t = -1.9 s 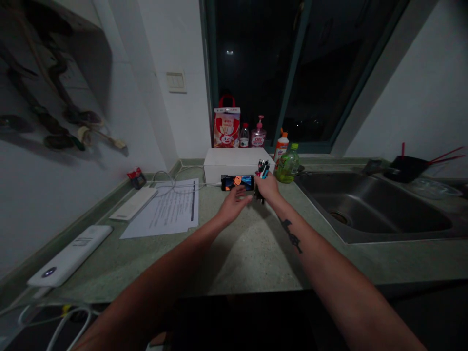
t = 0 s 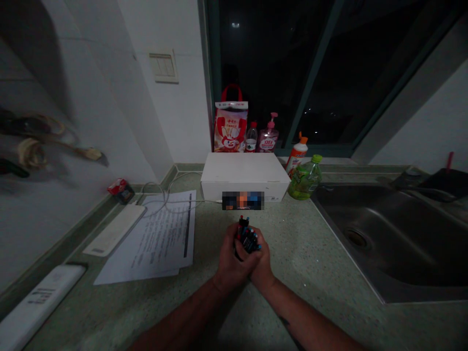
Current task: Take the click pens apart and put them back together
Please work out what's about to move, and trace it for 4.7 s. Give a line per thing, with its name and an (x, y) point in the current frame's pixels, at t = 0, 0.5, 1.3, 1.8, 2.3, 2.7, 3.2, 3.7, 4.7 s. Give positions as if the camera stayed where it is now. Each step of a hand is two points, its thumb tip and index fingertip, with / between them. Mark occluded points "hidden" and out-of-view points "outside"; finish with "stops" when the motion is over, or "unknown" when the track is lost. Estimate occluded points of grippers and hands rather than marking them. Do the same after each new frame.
bunch of click pens: (248, 237) (245, 238) (243, 231) (231, 233) (231, 226) (204, 219) (188, 225) (189, 228) (177, 236)
left hand: (256, 252)/(244, 226) (252, 248)/(241, 228) (255, 239)/(243, 223) (242, 227)/(237, 225) (241, 225)/(235, 222) (208, 228)/(201, 219) (194, 231)/(184, 222) (192, 237)/(187, 233) (226, 234)/(227, 231)
right hand: (234, 242)/(240, 233) (232, 243)/(235, 231) (232, 240)/(234, 228) (226, 248)/(229, 228) (244, 225)/(246, 211) (241, 226)/(242, 216) (239, 228)/(241, 218) (239, 230)/(240, 219) (235, 234)/(229, 223)

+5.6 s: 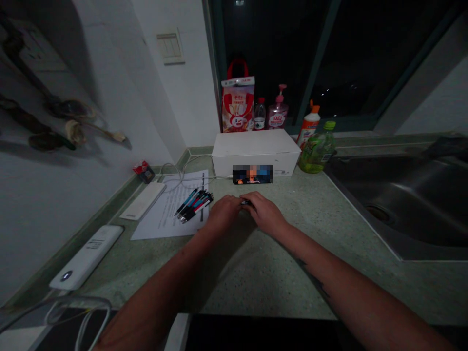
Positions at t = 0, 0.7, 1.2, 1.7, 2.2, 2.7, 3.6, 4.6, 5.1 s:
white-barreled click pen: (244, 202) (252, 199) (254, 201) (254, 201) (251, 204) (250, 204) (251, 203) (260, 198) (262, 197)
black pen grip section: hidden (244, 199) (247, 202) (246, 201) (244, 204) (245, 204) (245, 203) (235, 201) (229, 198)
left hand: (239, 206)/(244, 204) (241, 203)/(245, 200) (240, 201)/(243, 212) (240, 204)/(243, 201) (243, 205)/(248, 205) (244, 206)/(249, 206) (244, 206)/(249, 206) (236, 202)/(239, 201) (232, 200)/(234, 198)
right hand: (245, 205)/(237, 200) (257, 200)/(254, 200) (257, 203)/(252, 202) (256, 202)/(253, 203) (252, 205)/(250, 207) (252, 206)/(250, 207) (251, 205)/(250, 208) (259, 198)/(256, 199) (263, 199)/(257, 198)

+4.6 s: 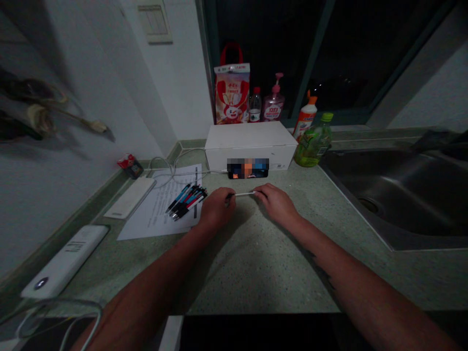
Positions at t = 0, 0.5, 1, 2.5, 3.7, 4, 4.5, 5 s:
black pen grip section: (230, 196) (224, 193) (225, 194) (235, 199) (238, 200) (240, 198) (245, 199) (246, 197)
thin pen ink refill: (244, 194) (240, 186) (240, 187) (248, 199) (252, 208) stops
left hand: (232, 197)/(235, 197) (227, 196)/(229, 194) (227, 196)/(230, 194) (238, 200)/(240, 199) (235, 203)/(240, 200) (236, 202)/(242, 197) (241, 202)/(245, 200) (238, 200)/(243, 199)
right hand: (255, 193)/(252, 194) (259, 194)/(253, 193) (262, 201)/(254, 201) (259, 196)/(257, 198) (261, 210)/(260, 212) (258, 205)/(257, 204) (252, 198)/(252, 202) (250, 198)/(249, 201)

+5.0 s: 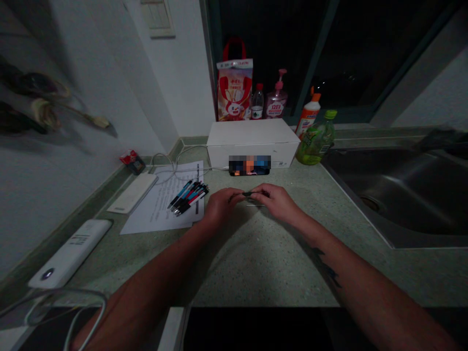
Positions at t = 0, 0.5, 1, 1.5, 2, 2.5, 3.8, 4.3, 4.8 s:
black pen grip section: (247, 194) (247, 195) (248, 195) (249, 212) (249, 213) (250, 195) (249, 194) (249, 194) (257, 215)
left hand: (239, 197)/(244, 196) (239, 197)/(244, 196) (240, 198)/(245, 197) (234, 199)/(239, 199) (235, 201)/(239, 201) (243, 197)/(243, 195) (244, 196)/(242, 194) (244, 196)/(243, 195) (246, 215)/(250, 215)
right hand: (251, 195)/(250, 198) (249, 194)/(249, 199) (249, 195)/(247, 197) (253, 215)/(248, 211) (252, 215)/(252, 215) (252, 199)/(253, 197) (252, 194)/(251, 197) (251, 197)/(251, 198) (261, 200)/(261, 203)

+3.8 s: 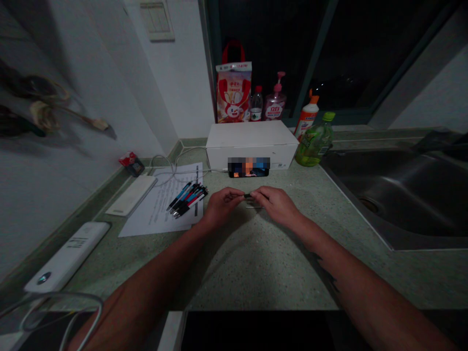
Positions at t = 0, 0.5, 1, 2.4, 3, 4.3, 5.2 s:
black pen grip section: (248, 196) (248, 196) (256, 217) stops
left hand: (243, 198)/(241, 196) (243, 198)/(242, 197) (246, 217)/(250, 217) (243, 208)/(245, 213) (244, 202)/(247, 203) (239, 198)/(244, 197) (242, 206)/(246, 200)
right hand: (252, 196)/(251, 198) (250, 199)/(250, 200) (260, 202)/(261, 204) (260, 209)/(259, 212) (260, 199)/(259, 198) (261, 202)/(257, 199) (259, 196)/(255, 194)

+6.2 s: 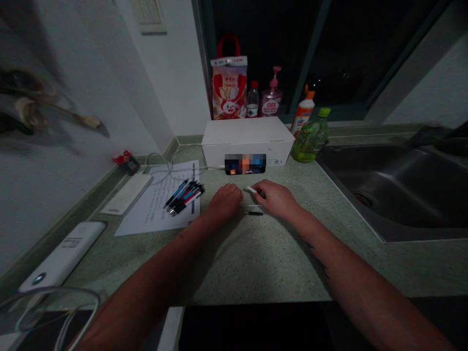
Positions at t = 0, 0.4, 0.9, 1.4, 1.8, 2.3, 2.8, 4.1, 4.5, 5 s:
white-barreled click pen: (252, 190) (248, 193) (248, 195) (255, 183) (267, 177) (248, 189) (251, 181) (248, 193) stops
black pen grip section: (255, 214) (255, 214) (255, 214) (255, 214) (255, 214) (255, 214) (256, 213) (241, 193) stops
thin pen ink refill: (252, 205) (252, 205) (252, 205) (254, 208) (246, 184) (240, 190) hidden hidden hidden hidden
left hand: (238, 198)/(240, 201) (236, 192)/(240, 194) (240, 194)/(240, 194) (239, 204)/(242, 207) (230, 187)/(237, 188) (234, 190)/(239, 192) (253, 218)/(254, 215) (234, 193)/(237, 193) stops
right hand: (255, 194)/(252, 192) (253, 197)/(248, 195) (251, 199)/(245, 197) (257, 189)/(254, 185) (270, 181)/(263, 178) (256, 191)/(248, 190) (263, 188)/(250, 182) (251, 194)/(245, 194) stops

